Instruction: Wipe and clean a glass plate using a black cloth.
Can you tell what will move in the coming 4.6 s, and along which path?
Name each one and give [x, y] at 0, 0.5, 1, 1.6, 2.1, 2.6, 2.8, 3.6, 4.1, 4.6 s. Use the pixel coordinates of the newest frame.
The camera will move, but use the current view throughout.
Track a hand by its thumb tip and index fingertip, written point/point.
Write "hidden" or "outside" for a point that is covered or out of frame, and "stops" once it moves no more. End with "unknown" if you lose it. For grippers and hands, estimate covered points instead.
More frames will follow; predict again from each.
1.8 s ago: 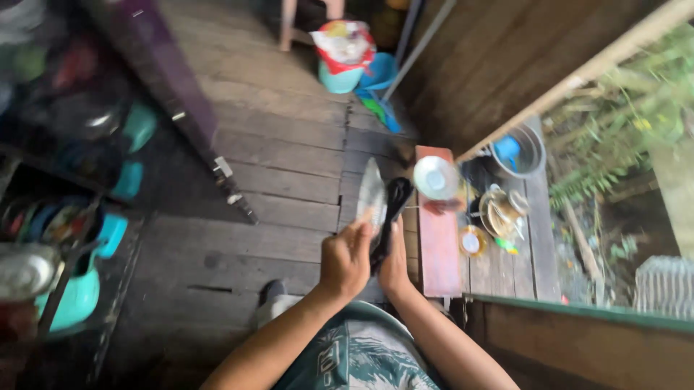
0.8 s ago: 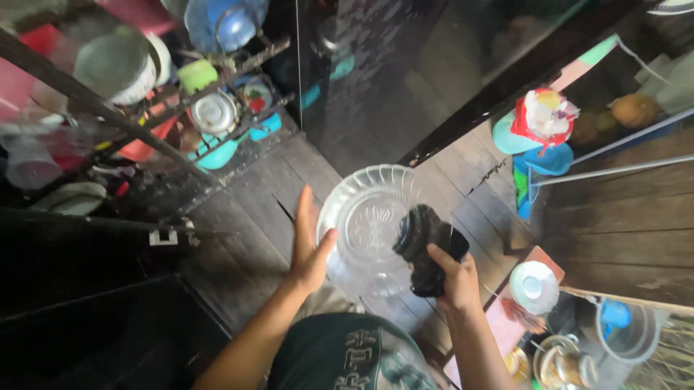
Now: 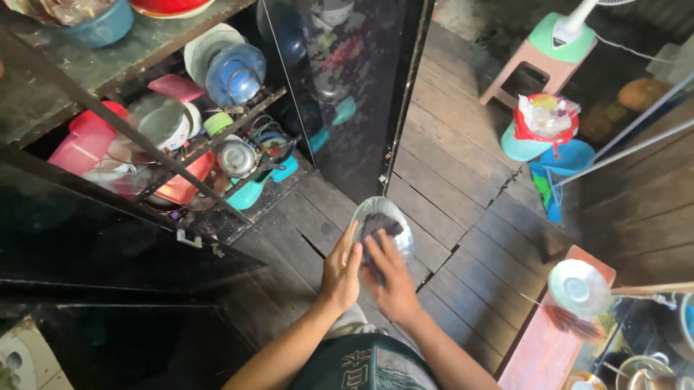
black cloth: [380, 232] [339, 219] [341, 211] [346, 199] [354, 207] [357, 210] [369, 212] [420, 277] [458, 348] outside
clear glass plate with fluted rim: [382, 234] [348, 216] [222, 138] hidden hidden [230, 78] [226, 65] hidden hidden hidden
left hand: [357, 245]/[353, 221] [330, 226]/[325, 206] [226, 177]/[214, 149] [186, 117]/[189, 96] [206, 99]/[208, 83] [217, 72]/[211, 63] [210, 79]/[212, 61] [409, 262]/[416, 249] [447, 312]/[450, 306] [500, 294]/[500, 290]
right hand: [366, 270]/[372, 237] [343, 258]/[337, 223] [344, 216]/[343, 205] [347, 203]/[349, 200] [355, 210]/[358, 210] [358, 212]/[360, 212] [368, 216]/[369, 213] [429, 298]/[427, 283] [470, 366]/[468, 351] outside

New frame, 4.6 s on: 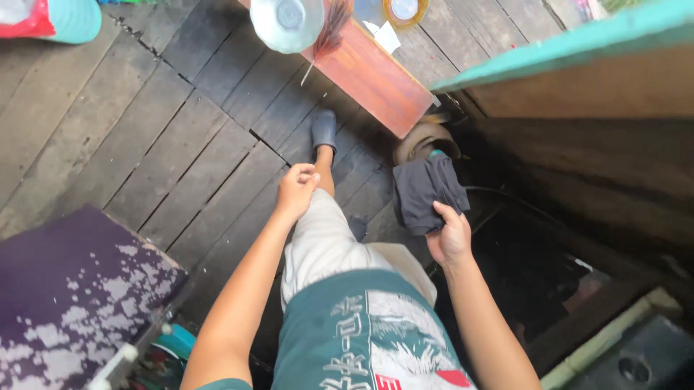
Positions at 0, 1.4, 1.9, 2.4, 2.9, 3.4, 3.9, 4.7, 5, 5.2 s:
black cloth: [429, 194] [404, 90] [353, 26] [415, 102] [277, 265] [253, 366] [278, 320] [372, 322] [383, 333] [330, 371]
scalloped floral glass plate: [287, 15] outside [348, 5] [386, 161] [313, 288] [199, 374] [288, 383] outside [362, 380] [314, 356]
left hand: [317, 176]/[313, 169] [308, 44]/[306, 42] [308, 44]/[317, 36] [357, 160]/[377, 137] [286, 298]/[313, 248] [153, 386]/[178, 329] outside/[288, 348] outside/[363, 358] outside/[358, 333] [266, 377]/[294, 320]
right hand: [437, 205]/[435, 184] [405, 99]/[409, 91] [352, 125]/[352, 59] [415, 125]/[416, 70] [300, 310]/[267, 302] [281, 387]/[251, 381] [301, 346]/[274, 304] [377, 350]/[371, 323] [387, 344]/[368, 309] [344, 370]/outside

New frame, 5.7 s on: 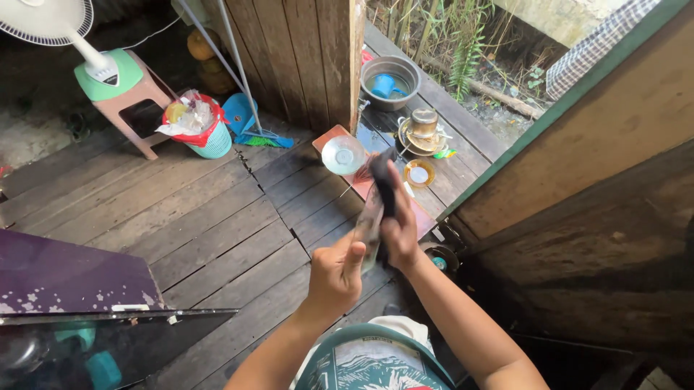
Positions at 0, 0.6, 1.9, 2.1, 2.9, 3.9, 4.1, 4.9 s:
black cloth: [384, 186] [339, 225] [359, 188] [372, 212] [390, 236] [358, 176] [324, 201] [307, 206]
scalloped floral glass plate: [371, 222] [340, 208] [359, 218] [362, 209] [346, 256] [358, 234] [360, 227] [343, 233]
left hand: [361, 240]/[370, 223] [318, 218]/[336, 217] [375, 251]/[360, 237] [373, 246]/[356, 216] [345, 334]/[342, 280] [326, 226]/[342, 202] [325, 224]/[340, 206] [302, 237]/[317, 220]
right hand: [385, 220]/[382, 179] [343, 263]/[337, 231] [370, 233]/[361, 192] [384, 213]/[361, 214] [399, 235]/[381, 232] [349, 212]/[355, 172] [330, 247]/[321, 207] [319, 243]/[304, 209]

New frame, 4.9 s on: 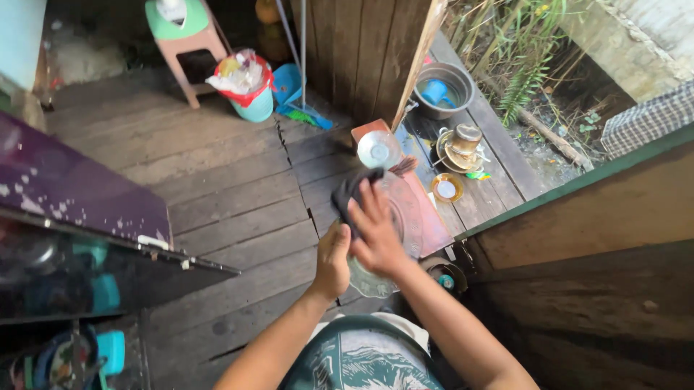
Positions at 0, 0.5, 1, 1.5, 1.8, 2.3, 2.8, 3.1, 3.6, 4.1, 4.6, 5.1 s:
black cloth: [354, 197] [332, 216] [271, 224] [203, 275] [158, 330] [206, 268] [319, 221] [372, 214] [402, 217] [417, 216] [432, 218] [425, 224]
scalloped floral glass plate: [382, 233] [313, 216] [263, 255] [192, 301] [179, 322] [234, 262] [335, 221] [364, 228] [387, 226] [404, 227] [412, 239] [406, 248]
left hand: [342, 226]/[358, 213] [275, 229]/[280, 204] [223, 276]/[228, 249] [154, 356]/[150, 321] [154, 374]/[150, 333] [192, 309]/[196, 268] [301, 239]/[307, 211] [334, 225]/[342, 202] [364, 223]/[367, 199] [386, 229]/[383, 202] [399, 239]/[396, 210] [391, 242]/[389, 221]
right hand: [354, 236]/[351, 200] [347, 252]/[330, 224] [287, 254]/[269, 225] [233, 299]/[201, 278] [193, 356]/[146, 323] [233, 300]/[197, 265] [321, 266]/[314, 221] [370, 248]/[375, 212] [388, 252]/[404, 217] [402, 251]/[416, 216] [414, 251]/[433, 217] [405, 262]/[419, 229]

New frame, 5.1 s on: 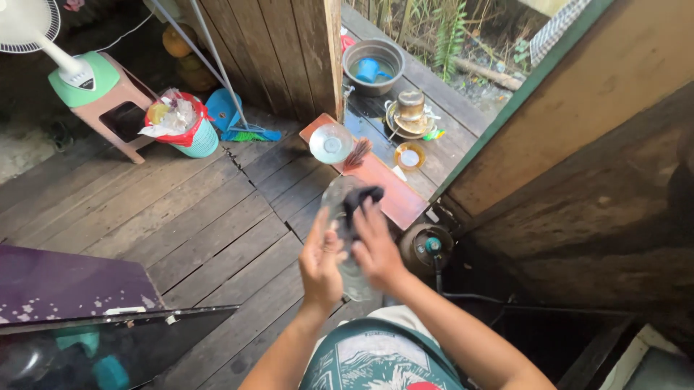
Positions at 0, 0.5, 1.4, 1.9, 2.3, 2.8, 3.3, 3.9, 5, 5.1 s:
black cloth: [361, 206] [371, 267] [360, 199] [342, 196] [346, 214] [313, 226] [344, 236] [311, 228] [321, 214] [311, 226]
scalloped floral glass plate: [350, 235] [354, 252] [350, 227] [339, 232] [322, 212] [319, 244] [322, 234] [316, 246] hidden hidden
left hand: [332, 234]/[328, 214] [297, 241]/[292, 225] [318, 249]/[354, 232] [315, 236]/[338, 235] [295, 230]/[320, 211] [322, 247]/[335, 252] [305, 240]/[323, 228] [335, 252]/[339, 260] [326, 243]/[335, 258] [327, 243]/[336, 256]
right hand: [354, 247]/[358, 212] [388, 278]/[369, 263] [355, 238]/[358, 193] [343, 232]/[340, 191] [345, 247]/[354, 205] [332, 244]/[316, 225] [346, 255]/[342, 224] [329, 247]/[316, 227] [330, 243]/[321, 216] [326, 250]/[314, 227]

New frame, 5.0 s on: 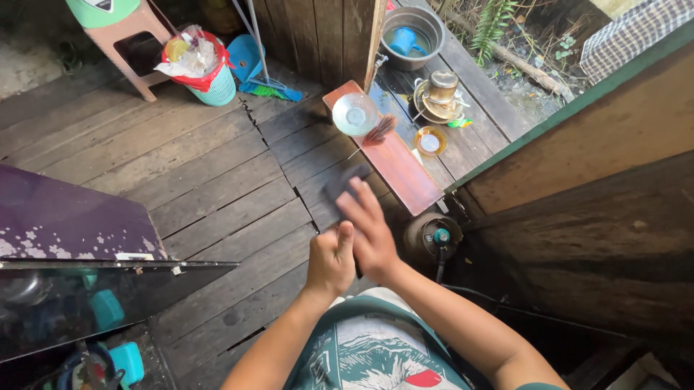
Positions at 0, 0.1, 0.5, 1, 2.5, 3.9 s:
black cloth: [347, 193] [336, 205] [342, 200] [355, 207] [279, 187] [330, 189]
scalloped floral glass plate: hidden hidden hidden [347, 204] [290, 243] [358, 205]
left hand: [350, 224]/[353, 239] [351, 225]/[354, 238] [351, 223]/[357, 228] [387, 245]/[368, 211] [254, 258]/[250, 221] [322, 218]/[326, 188]
right hand: [353, 224]/[347, 194] [348, 231]/[339, 206] [350, 233]/[346, 205] [404, 194]/[368, 196] [278, 226]/[264, 187] [332, 231]/[327, 191]

